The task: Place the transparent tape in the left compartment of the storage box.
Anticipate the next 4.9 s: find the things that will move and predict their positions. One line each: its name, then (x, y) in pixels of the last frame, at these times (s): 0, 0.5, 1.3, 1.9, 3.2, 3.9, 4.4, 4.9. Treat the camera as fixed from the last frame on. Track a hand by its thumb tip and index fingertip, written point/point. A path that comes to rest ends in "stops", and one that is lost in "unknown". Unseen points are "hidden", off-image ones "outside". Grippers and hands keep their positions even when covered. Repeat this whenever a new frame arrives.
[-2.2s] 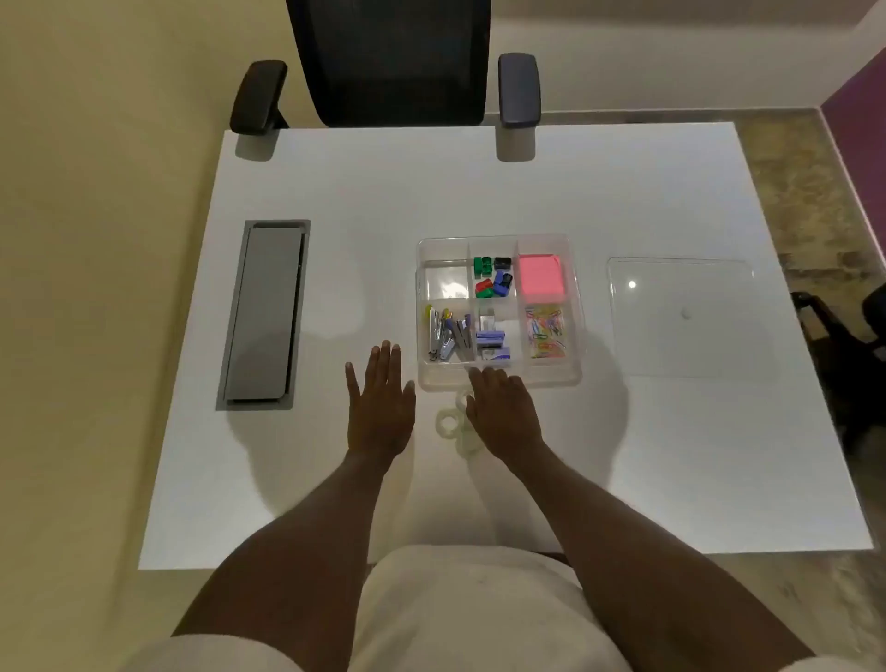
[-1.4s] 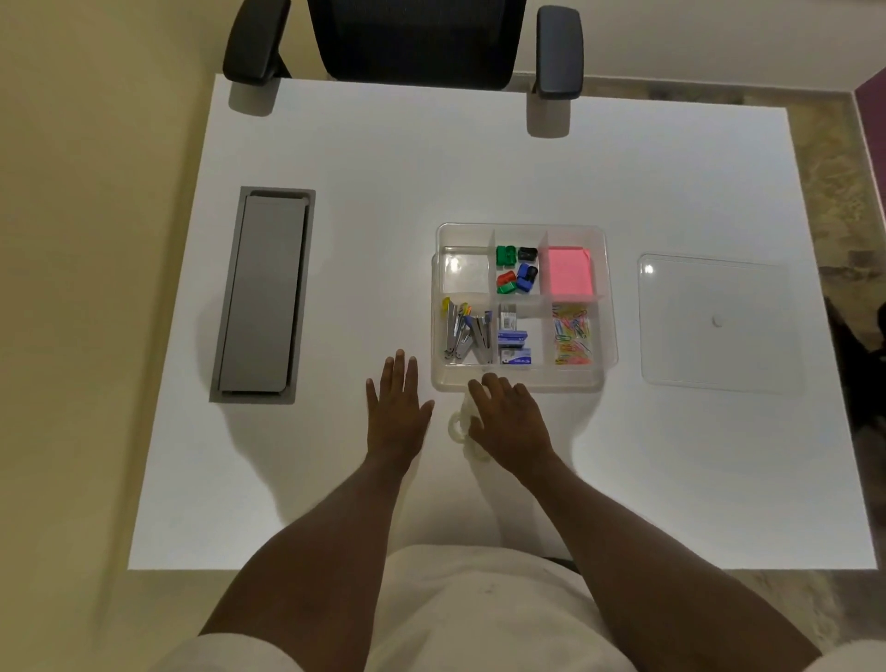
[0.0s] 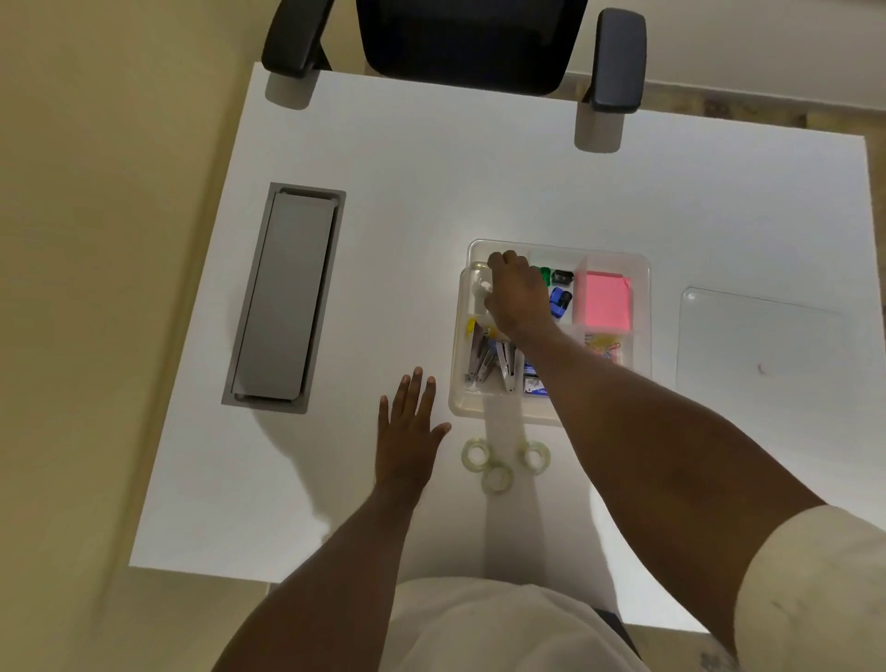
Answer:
transparent tape roll: (534, 456) (534, 456) (534, 452) (517, 368) hidden (503, 283) stops
transparent tape roll: (476, 454) (476, 454) (476, 454) (476, 454) (476, 454) (478, 444) (475, 448) (489, 366)
left hand: (446, 420)/(426, 376) (447, 429)/(428, 380) (447, 443)/(429, 388) (441, 407)/(428, 366) (440, 396)/(426, 357) (437, 408)/(426, 366) (438, 415)/(427, 372) (439, 416)/(426, 373)
right hand: (502, 292)/(498, 272) (511, 383)/(508, 373) (533, 474)/(532, 445) (510, 382)/(521, 348) (507, 311)/(505, 294) (468, 459)/(473, 430) (470, 473)/(478, 432) (480, 383)/(494, 346)

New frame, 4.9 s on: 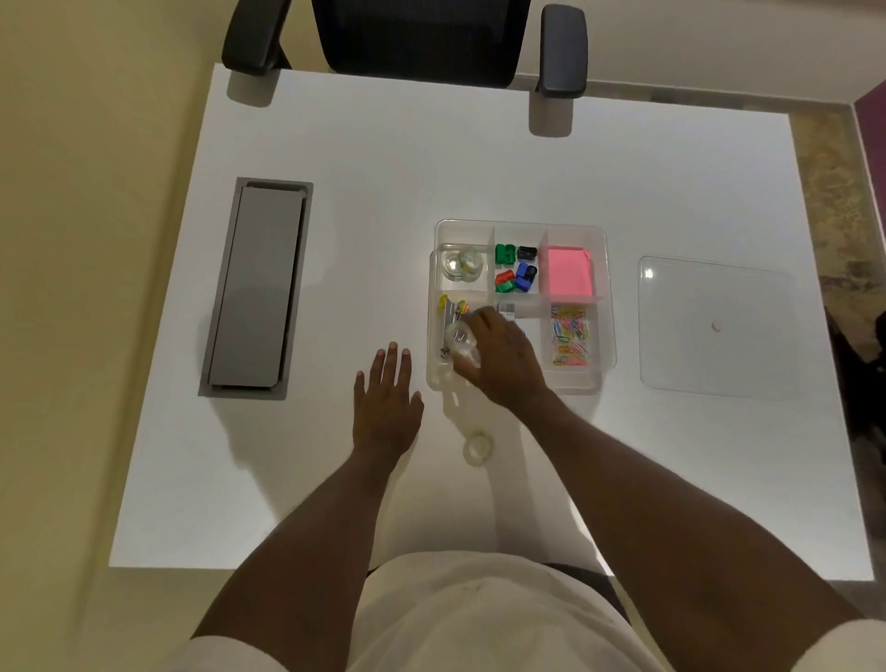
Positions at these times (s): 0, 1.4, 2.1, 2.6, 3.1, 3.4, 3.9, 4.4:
transparent tape roll: (461, 337) (451, 273) (455, 280) stops
transparent tape roll: (478, 448) (478, 448) (478, 448) (478, 448) (480, 446) (486, 412) (484, 276) (471, 271)
right hand: (453, 352)/(465, 316) (455, 274)/(466, 250) (463, 367)/(466, 353) (481, 457)/(491, 422) (479, 464)/(484, 431) (480, 428)/(490, 389) (479, 291)/(494, 265) (466, 281)/(491, 261)

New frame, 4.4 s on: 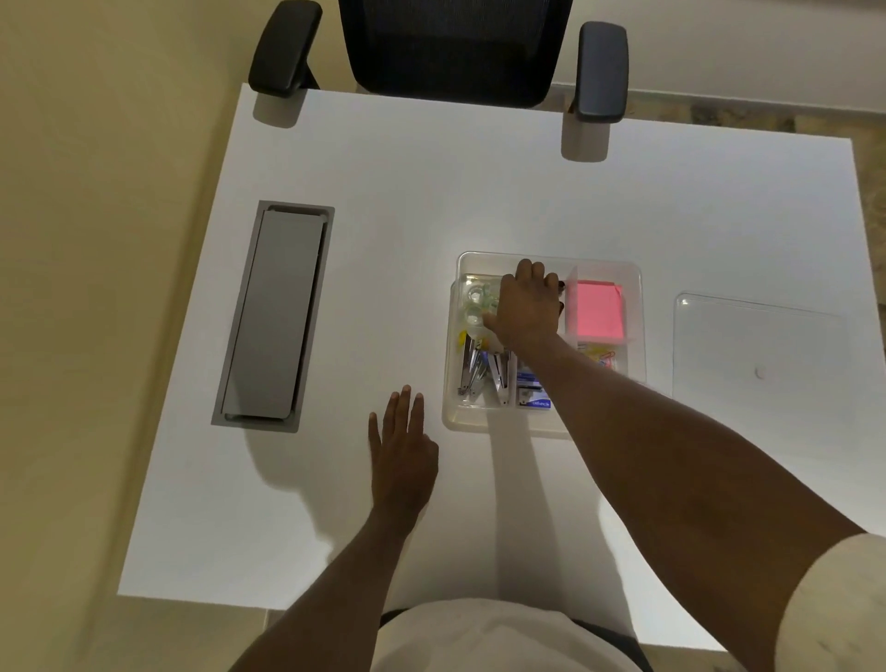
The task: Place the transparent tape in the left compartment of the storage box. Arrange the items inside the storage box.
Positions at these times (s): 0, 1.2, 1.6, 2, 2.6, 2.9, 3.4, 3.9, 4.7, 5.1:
left hand: (423, 437)/(416, 397) (470, 303)/(472, 276) (470, 308)/(469, 291) (472, 305)/(470, 292) (476, 298)/(478, 289) (474, 296)/(475, 284) (463, 308)/(470, 289) (476, 314)/(476, 313) (483, 312)/(479, 323) (486, 316)/(482, 316)
right hand: (487, 317)/(515, 297) (498, 314)/(509, 287) (494, 317)/(496, 296) (485, 319)/(491, 294) (488, 319)/(494, 291) (491, 313)/(497, 289) (511, 317)/(507, 300) (495, 328)/(501, 319) (498, 333)/(496, 315) (498, 335)/(508, 303)

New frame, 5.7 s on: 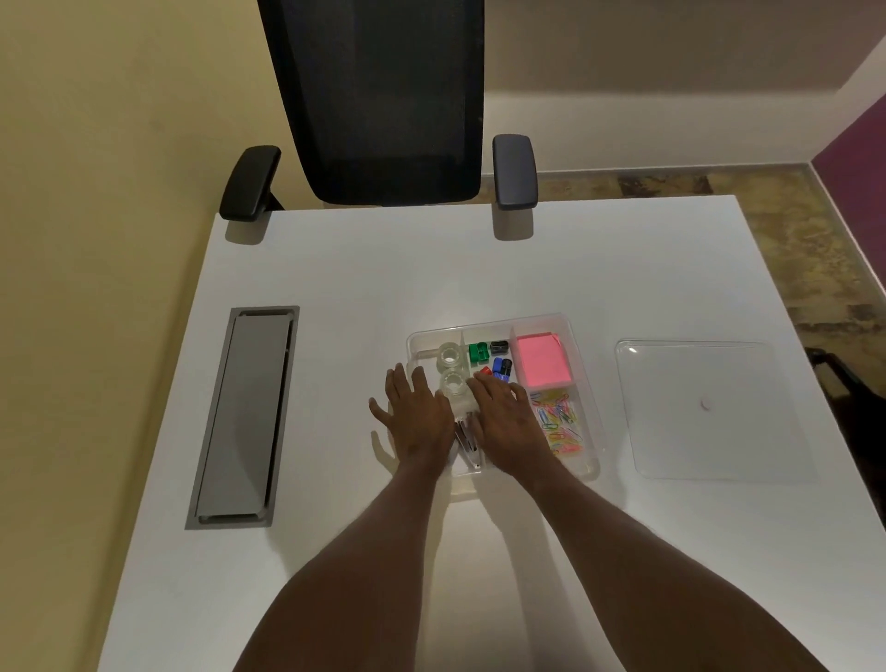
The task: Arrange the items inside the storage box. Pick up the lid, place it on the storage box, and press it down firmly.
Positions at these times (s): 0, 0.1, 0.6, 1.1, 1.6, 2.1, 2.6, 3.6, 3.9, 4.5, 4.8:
clear plastic lid: (706, 405) (706, 405) (706, 405) (706, 405) (706, 405) (707, 406) (719, 392) (575, 332) (547, 364) (510, 397) (500, 401)
left hand: (438, 392)/(418, 370) (437, 402)/(416, 378) (482, 456)/(465, 424) (617, 460)/(598, 426) (671, 427)/(648, 403) (652, 411)/(620, 393) (637, 391)/(622, 373) (447, 360)/(453, 354) (420, 380)/(426, 370) (425, 417)/(409, 407) (423, 418)/(413, 412)
right hand: (473, 421)/(474, 389) (480, 423)/(480, 392) (544, 465)/(546, 429) (700, 463)/(699, 429) (779, 418)/(781, 393) (778, 398)/(798, 390) (820, 390)/(819, 373) (709, 340)/(706, 323) (677, 354)/(678, 353) (607, 391)/(611, 382) (593, 391)/(593, 386)

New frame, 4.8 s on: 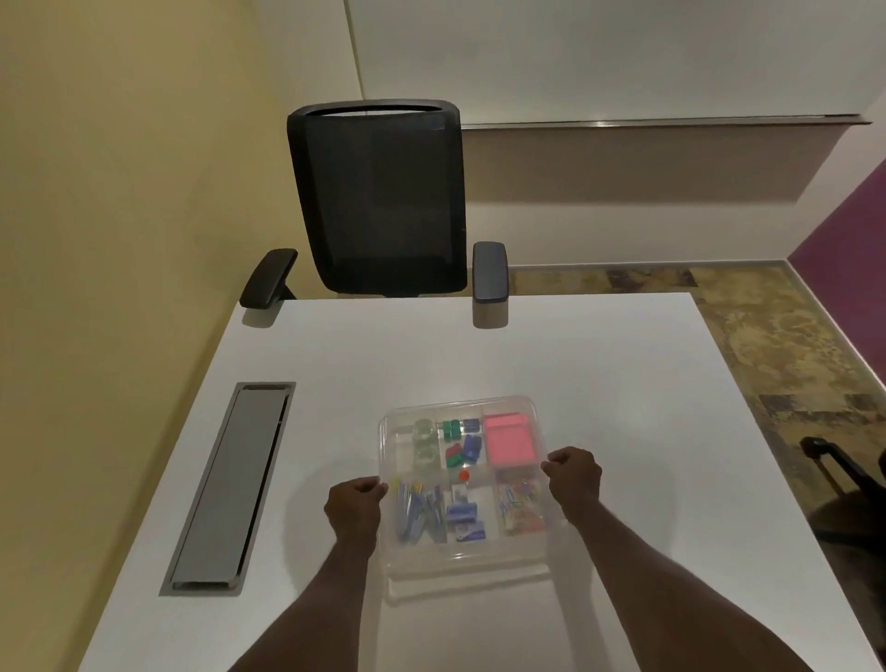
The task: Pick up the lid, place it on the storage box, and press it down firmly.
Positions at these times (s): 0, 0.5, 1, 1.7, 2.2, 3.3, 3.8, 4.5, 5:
left hand: (389, 489)/(382, 482) (390, 476)/(382, 470) (387, 483)/(382, 475) (434, 437)/(402, 407) (434, 443)/(403, 408) (501, 471)/(479, 424) (429, 530)/(409, 489) (443, 540)/(419, 494) (461, 562)/(452, 495)
right hand: (548, 468)/(550, 464) (547, 454)/(548, 452) (551, 477)/(553, 473) (511, 439)/(523, 405) (510, 445)/(525, 407) (531, 552)/(542, 514) (534, 550)/(544, 510) (511, 550)/(523, 502) (467, 561)/(468, 505)

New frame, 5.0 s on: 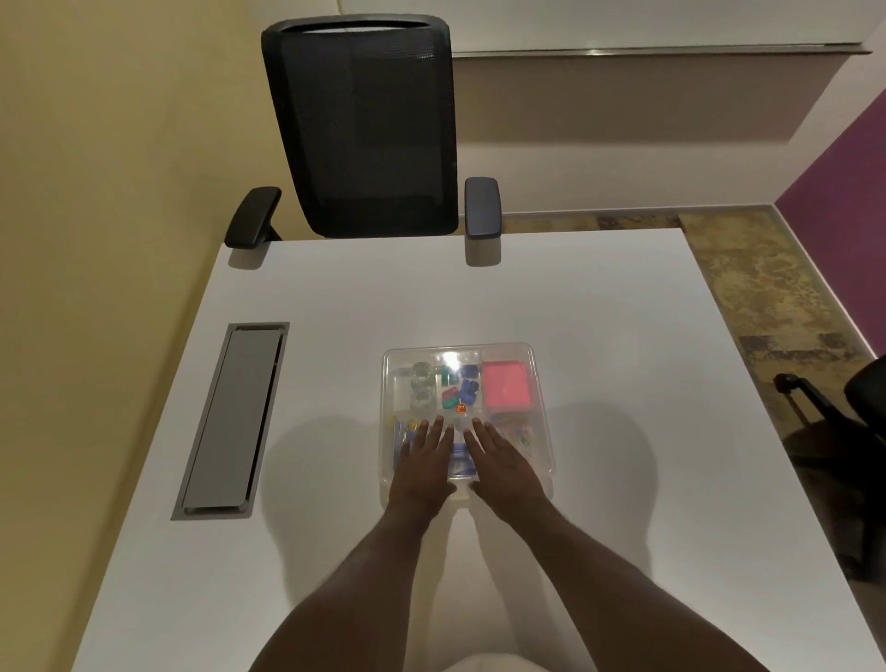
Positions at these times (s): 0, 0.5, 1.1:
clear plastic lid: (461, 409) (457, 387) (456, 354)
left hand: (461, 477)/(450, 418) (457, 448)/(446, 395) (453, 413)/(445, 363)
right hand: (466, 476)/(466, 427) (463, 442)/(462, 401) (462, 409)/(461, 369)

